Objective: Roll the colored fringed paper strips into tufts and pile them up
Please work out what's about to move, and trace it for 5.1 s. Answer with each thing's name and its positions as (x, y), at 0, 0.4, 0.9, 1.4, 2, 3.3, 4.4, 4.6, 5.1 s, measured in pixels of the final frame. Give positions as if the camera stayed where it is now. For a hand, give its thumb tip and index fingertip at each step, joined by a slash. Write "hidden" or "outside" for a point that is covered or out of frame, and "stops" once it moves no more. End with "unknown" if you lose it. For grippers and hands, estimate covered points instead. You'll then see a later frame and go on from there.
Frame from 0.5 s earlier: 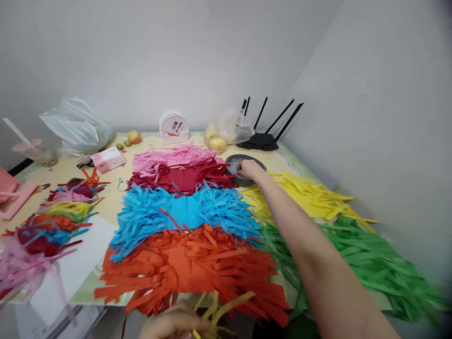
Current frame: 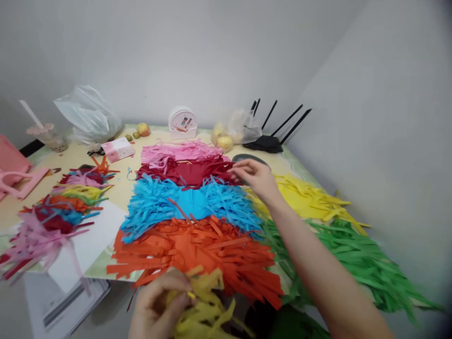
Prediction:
yellow fringed paper strip: (203, 306) outside outside outside outside hidden hidden hidden hidden
left hand: (186, 289)/(188, 295) (177, 290)/(179, 290) (172, 322)/(174, 327) (171, 318)/(172, 309) (171, 331)/(169, 322) (200, 281)/(208, 273) (352, 274)/(339, 259) (349, 271)/(338, 260) (356, 266)/(340, 258)
right hand: (232, 167)/(233, 169) (188, 286)/(189, 284) (176, 319)/(176, 316) (175, 323)/(173, 320) (182, 309)/(182, 318) (387, 311)/(366, 300) (366, 268)/(356, 263) (368, 267)/(359, 265) (369, 266)/(361, 266)

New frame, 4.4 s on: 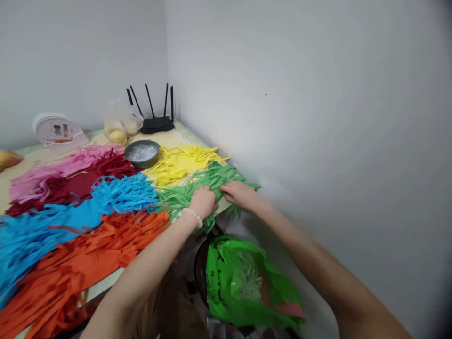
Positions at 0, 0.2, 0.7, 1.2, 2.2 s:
green fringed paper strip: (210, 186) (210, 186) (210, 184) (209, 184) (4, 179)
left hand: (216, 204)/(211, 199) (214, 203)/(211, 200) (215, 198)/(211, 198) (210, 191)/(211, 193) outside
right hand: (224, 195)/(221, 195) (225, 194)/(222, 196) (225, 193)/(222, 196) (225, 196)/(219, 194) (215, 193)/(217, 197)

